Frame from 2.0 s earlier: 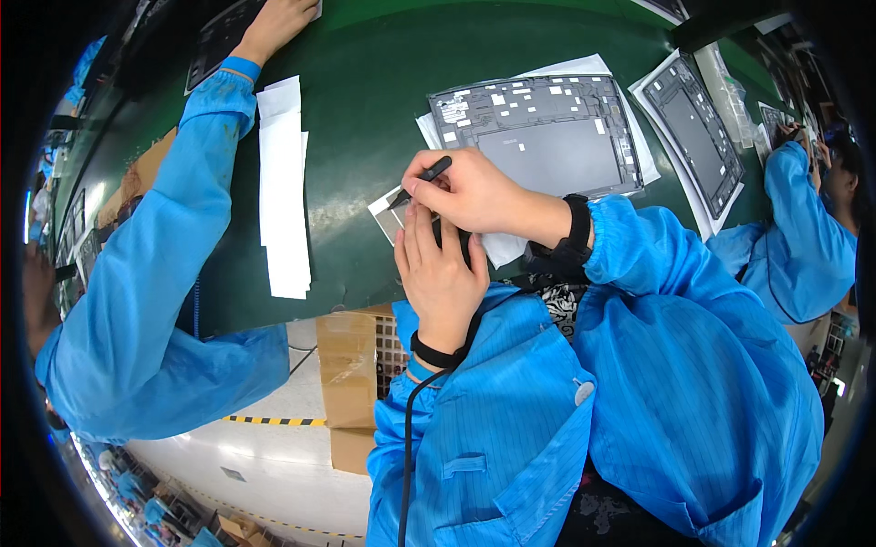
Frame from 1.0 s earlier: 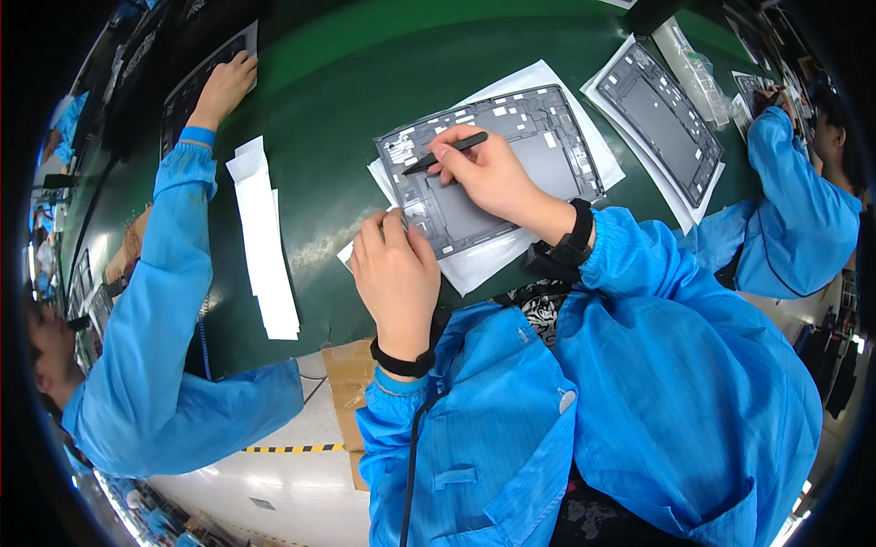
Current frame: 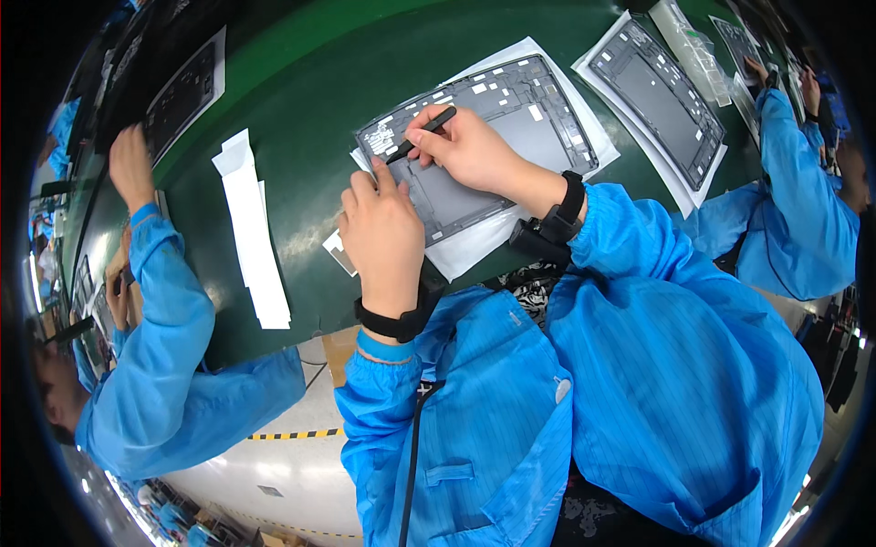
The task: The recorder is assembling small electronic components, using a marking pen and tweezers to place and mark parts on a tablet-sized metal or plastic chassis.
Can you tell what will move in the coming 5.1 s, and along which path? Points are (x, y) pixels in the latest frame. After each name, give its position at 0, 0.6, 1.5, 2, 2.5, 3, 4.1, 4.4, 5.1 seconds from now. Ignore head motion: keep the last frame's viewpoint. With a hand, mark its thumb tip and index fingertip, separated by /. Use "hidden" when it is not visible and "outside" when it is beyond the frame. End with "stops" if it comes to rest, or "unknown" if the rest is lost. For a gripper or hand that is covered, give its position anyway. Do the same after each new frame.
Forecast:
black tweezers: (422, 134) (362, 216) (534, 144) (610, 141) (606, 136) (639, 123) (608, 135) (601, 136) (616, 126)
gray tablet chassis with white liner: (476, 148) (476, 148) (476, 148) (476, 148) (476, 148) (476, 148) (245, 50) (278, 30) (133, 164)
left hand: (400, 189)/(377, 167) (414, 253)/(379, 230) (406, 258)/(385, 231) (554, 191)/(550, 178) (562, 188)/(554, 168) (542, 183)/(524, 148) (151, 90)/(155, 86) outside outside
right hand: (408, 138)/(408, 141) (355, 221)/(357, 221) (517, 139)/(508, 127) (606, 137)/(599, 133) (600, 136)/(598, 129) (633, 121)/(621, 108) (593, 154)/(593, 144) (593, 162)/(592, 151) (599, 156)/(596, 138)

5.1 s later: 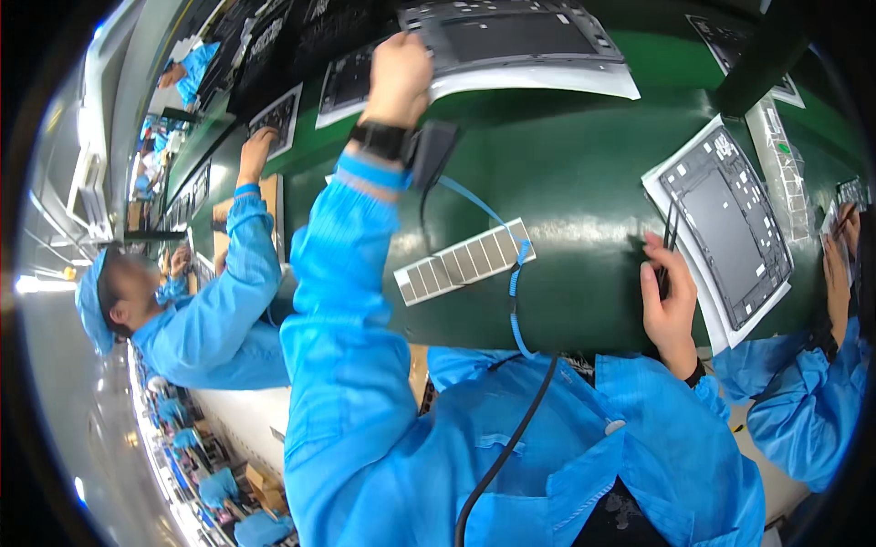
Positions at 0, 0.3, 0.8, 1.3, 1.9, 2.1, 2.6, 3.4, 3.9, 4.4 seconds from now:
black tweezers: (668, 246) (676, 230) (540, 242) (428, 254) (431, 261) (435, 259) (481, 253) (496, 293) (497, 293) (431, 268)
gray tablet chassis with white liner: (509, 37) (505, 195) (520, 253) stops
left hand: (423, 35)/(433, 37) (393, 237)/(392, 213) (470, 305)/(450, 277) (476, 306)/(456, 280) (476, 308)/(457, 280) (477, 308)/(459, 281) (472, 311)/(449, 280) (478, 317)/(444, 285) (482, 321)/(467, 301) (462, 314)/(444, 287)
right hand: (643, 272)/(644, 254) (654, 263)/(662, 226) (616, 294)/(613, 266) (420, 261)/(422, 260) (423, 262)/(422, 264) (425, 262)/(427, 262) (471, 249)/(462, 246) (489, 298)/(482, 296) (488, 300)/(484, 298) (423, 275)/(424, 273)

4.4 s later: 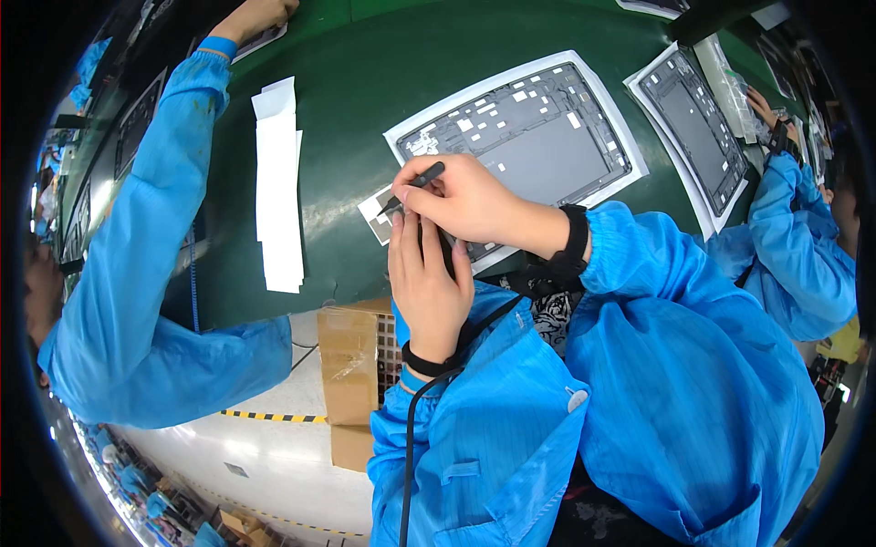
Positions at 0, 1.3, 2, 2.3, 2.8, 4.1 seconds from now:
black tweezers: (412, 187) (465, 148) (470, 158) (468, 158) (466, 161) (425, 190)
left hand: (453, 244)/(427, 213) (454, 232)/(426, 209) (452, 224)/(425, 207) (455, 219)/(419, 195) (458, 203)/(420, 182) (463, 251)/(430, 218)
right hand: (404, 196)/(400, 197) (455, 152)/(446, 150) (461, 159)/(453, 158) (460, 159)/(451, 158) (459, 158)/(453, 162) (418, 192)/(409, 194)

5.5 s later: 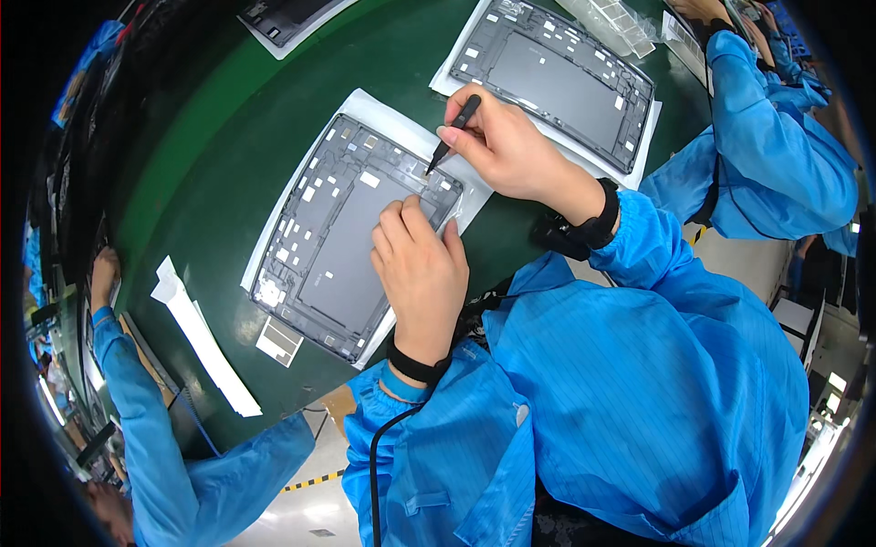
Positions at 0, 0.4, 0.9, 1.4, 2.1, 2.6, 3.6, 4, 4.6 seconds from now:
black tweezers: (453, 133) (457, 133) (496, 112) (438, 145) (443, 160) (440, 155) (444, 159) (495, 154) (469, 175)
gray tablet chassis with white liner: (356, 235) (356, 235) (356, 235) (351, 238) (147, 177) (157, 153) (138, 171) hidden hidden
gray tablet chassis with white liner: (290, 16) (290, 16) (290, 16) (290, 16) (290, 16) (290, 16) (263, 25) (235, 29) (349, 270)
left hand: (449, 223)/(415, 196) (459, 213)/(422, 181) (457, 202)/(422, 174) (309, 325)/(308, 341) (103, 262)/(109, 251) (171, 96)/(175, 114) (201, 106)/(198, 112) (134, 123)/(143, 118) (309, 322)/(294, 324)
right hand: (442, 135)/(450, 119) (448, 133)/(456, 122) (497, 99)/(490, 96) (452, 178)/(431, 156) (459, 186)/(442, 172) (468, 182)/(446, 175) (457, 181)/(440, 173) (471, 157)/(457, 140) (459, 183)/(444, 158)

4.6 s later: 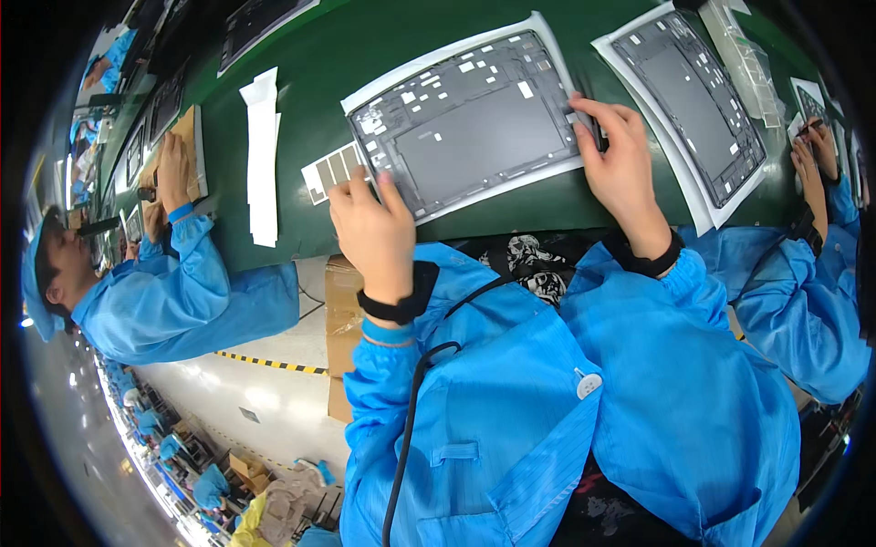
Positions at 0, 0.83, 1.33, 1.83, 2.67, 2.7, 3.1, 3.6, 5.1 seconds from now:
black tweezers: (594, 126) (352, 181) (351, 176) (378, 139) (421, 129) (421, 129) (419, 129) (420, 127) (418, 139)
left hand: (379, 178)/(362, 176) (420, 216)/(386, 188) (420, 215)/(387, 188) (415, 216)/(384, 183) (390, 196)/(373, 179) unknown
right hand: (582, 128)/(580, 101) (338, 183)/(346, 181) (336, 174)/(344, 174) (370, 123)/(359, 117) (410, 119)/(403, 123) (410, 120)/(404, 123) (405, 121)/(401, 127) (410, 113)/(409, 121) (407, 128)/(401, 135)

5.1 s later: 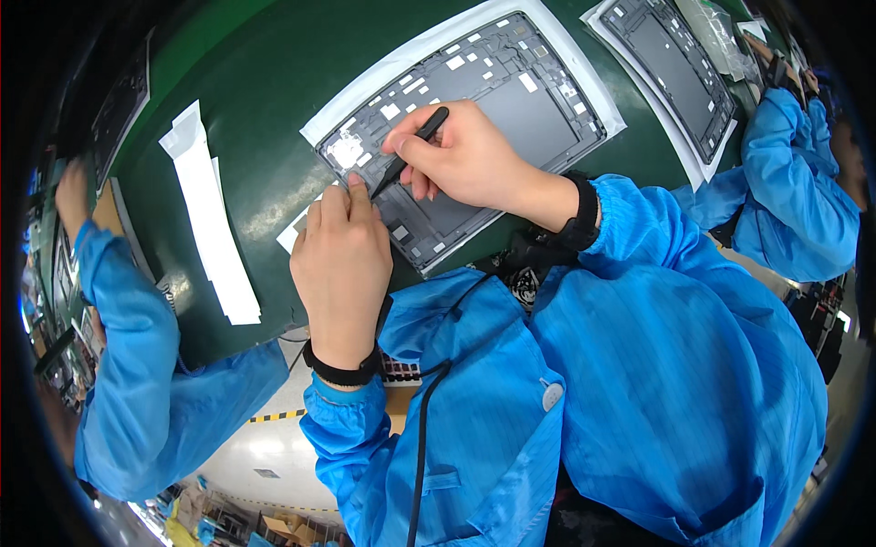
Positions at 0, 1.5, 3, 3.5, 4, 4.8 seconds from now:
black tweezers: (409, 152) (447, 191) (450, 212) (447, 208) (444, 204) (350, 205)
left hand: (366, 211)/(354, 182) (377, 259)/(379, 248) (397, 251)/(395, 264) (414, 249)/(397, 231) (424, 243)/(394, 223) (377, 261)/(347, 241)
right hand: (395, 141)/(385, 151) (452, 153)/(437, 187) (437, 210)/(430, 207) (433, 207)/(429, 206) (435, 201)/(433, 203) (337, 211)/(341, 212)

